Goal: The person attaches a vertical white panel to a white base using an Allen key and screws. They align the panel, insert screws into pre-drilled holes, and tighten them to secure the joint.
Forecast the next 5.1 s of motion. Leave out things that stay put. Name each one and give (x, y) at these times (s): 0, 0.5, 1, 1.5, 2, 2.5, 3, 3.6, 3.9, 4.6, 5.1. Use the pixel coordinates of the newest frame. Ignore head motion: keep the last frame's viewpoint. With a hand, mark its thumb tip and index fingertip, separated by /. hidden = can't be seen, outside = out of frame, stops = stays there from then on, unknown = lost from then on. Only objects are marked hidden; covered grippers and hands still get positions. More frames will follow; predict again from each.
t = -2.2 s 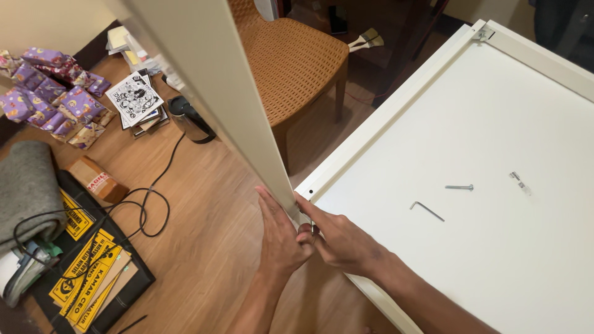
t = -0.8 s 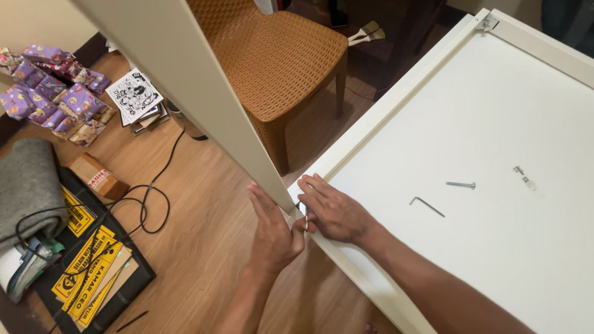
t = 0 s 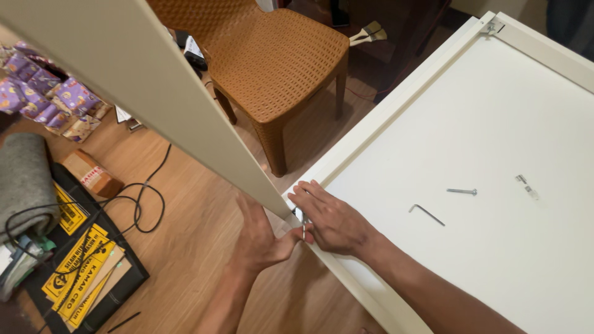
white table leg: (167, 97) (146, 100) (170, 100) (169, 100) (148, 103) (124, 111) (184, 97) (197, 93) (205, 99) (204, 94) (198, 86)
small metal wrench: (304, 227) (301, 226) (299, 224) (298, 221) (299, 219) (296, 216) (298, 209) (308, 223) (311, 207) hidden hidden
left hand: (304, 227)/(260, 174) (293, 222)/(262, 177) (293, 222)/(256, 175) (289, 221)/(261, 176) (296, 221)/(263, 178) (292, 215)/(258, 177) (293, 210)/(245, 167) (279, 180)/(256, 156) (274, 151)/(248, 154) (272, 149)/(244, 161) (272, 151)/(245, 161)
right hand: (307, 228)/(292, 193) (299, 221)/(297, 188) (302, 219)/(296, 191) (305, 217)/(294, 193) (298, 223)/(291, 184) (302, 219)/(291, 186) (301, 210)/(291, 183) (295, 210)/(293, 198) (303, 191)/(298, 196) (308, 206)/(299, 228) (314, 171)/(299, 200)

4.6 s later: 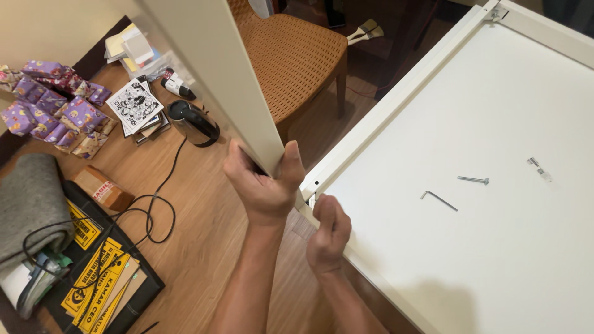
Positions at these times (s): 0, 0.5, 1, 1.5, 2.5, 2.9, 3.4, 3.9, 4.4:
white table leg: (230, 95) (224, 87) (218, 86) (220, 90) (197, 76) (171, 65) (169, 53) outside hidden
small metal wrench: hidden hidden hidden hidden (319, 199) (315, 197) (312, 198) (313, 210) (314, 219)
left hand: (296, 142)/(268, 157) (296, 144)/(269, 156) (295, 143)/(268, 154) (294, 143)/(265, 158) (292, 141)/(277, 157) (290, 135)/(277, 152) (282, 131)/(266, 146) (287, 102)/(255, 99) unknown
right hand: (328, 200)/(320, 222) (331, 166)/(317, 196) (316, 207)/(312, 226) (320, 190)/(313, 217) (317, 174)/(309, 204) (317, 172)/(307, 200) (310, 170)/(300, 197) (305, 190)/(303, 195) (323, 220)/(319, 221)

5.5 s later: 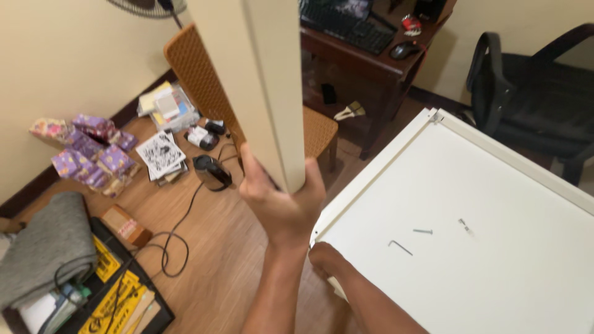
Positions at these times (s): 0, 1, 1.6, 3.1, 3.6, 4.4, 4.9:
white table leg: (267, 111) (251, 127) (233, 123) (249, 104) (243, 106) (236, 100) (221, 100)
small metal wrench: hidden (317, 246) (318, 243) hidden (324, 232) (322, 233) hidden
left hand: (299, 150)/(282, 150) (303, 163)/(279, 148) (307, 165)/(285, 151) (315, 189)/(290, 183) (311, 189)/(288, 184) (310, 190)/(287, 185) (306, 189)/(283, 178)
right hand: (314, 255)/(312, 260) (309, 237)/(310, 239) (317, 244)/(309, 255) (319, 241)/(318, 245) (331, 226)/(335, 231) (329, 214)/(325, 220) (324, 214)/(321, 221)

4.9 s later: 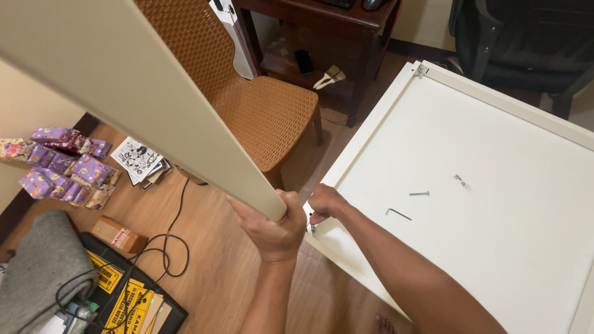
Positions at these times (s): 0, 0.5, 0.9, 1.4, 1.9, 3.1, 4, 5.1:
white table leg: (162, 111) (168, 112) (165, 112) (170, 111) (151, 109) (231, 123) (232, 130) (242, 134)
white square tabletop: (453, 197) (453, 197) (453, 197) (453, 197) (453, 197) (454, 207) (452, 218) (466, 236)
left hand: (282, 190)/(254, 183) (284, 190)/(257, 183) (283, 190)/(255, 183) (282, 188)/(251, 179) (283, 191)/(251, 179) (279, 180)/(229, 166) (259, 139)/(212, 127) (266, 136)/(218, 126)
right hand: (314, 202)/(312, 210) (297, 214)/(310, 214) (308, 203)/(314, 217) (302, 211)/(310, 224) (289, 214)/(289, 219) (305, 209)/(306, 208) (321, 215)/(325, 219) (326, 211)/(317, 211)

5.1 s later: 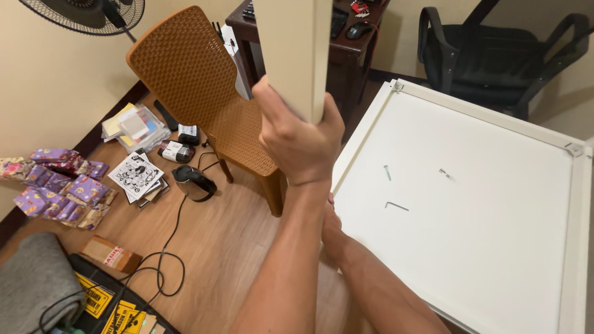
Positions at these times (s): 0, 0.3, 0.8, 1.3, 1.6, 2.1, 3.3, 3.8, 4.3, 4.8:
white table leg: (297, 83) (299, 78) (297, 73) (304, 105) (311, 120) (314, 120) (310, 113) (312, 110) (306, 111) (308, 109)
white square tabletop: (455, 190) (454, 189) (448, 183) (449, 194) (450, 199) (447, 194) (443, 198) (448, 202) (451, 196) (451, 196)
left hand: (314, 85)/(281, 77) (316, 92)/(282, 80) (314, 91)/(280, 76) (333, 95)/(281, 75) (340, 99)/(295, 90) (348, 97)/(303, 88) (325, 97)/(289, 86) (324, 96)/(291, 87) (320, 101)/(279, 86) (322, 98)/(285, 85)
right hand: (332, 200)/(323, 201) (308, 198)/(309, 206) (316, 190)/(313, 199) (335, 209)/(338, 213) (337, 216)/(340, 218) (334, 215)/(338, 218) (332, 210)/(332, 211) (339, 221)/(340, 226) (332, 216)/(331, 218) (335, 230)/(331, 230)

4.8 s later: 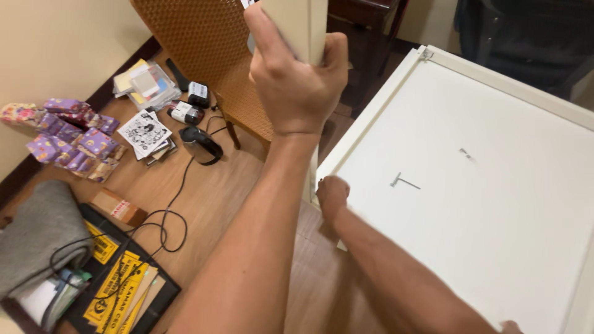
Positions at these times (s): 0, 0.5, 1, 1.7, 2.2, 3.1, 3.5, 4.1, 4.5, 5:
small metal wrench: hidden (325, 198) (325, 201) (333, 179) (329, 187) (320, 188) hidden hidden hidden (327, 195)
left hand: (322, 29)/(277, 7) (325, 21)/(280, 3) (322, 28)/(285, 14) (325, 23)/outside (321, 28)/(285, 19) (322, 31)/(287, 19) (320, 31)/(285, 16) (318, 29)/(283, 12) (324, 23)/outside (327, 23)/outside
right hand: (335, 202)/(330, 202) (328, 222)/(333, 218) (328, 221)/(334, 221) (345, 179)/(347, 182) (339, 175)/(343, 182) (320, 167)/(324, 174) (321, 167)/(323, 175) (325, 155)/(321, 179) (323, 197)/(328, 216) (331, 209)/(333, 201)

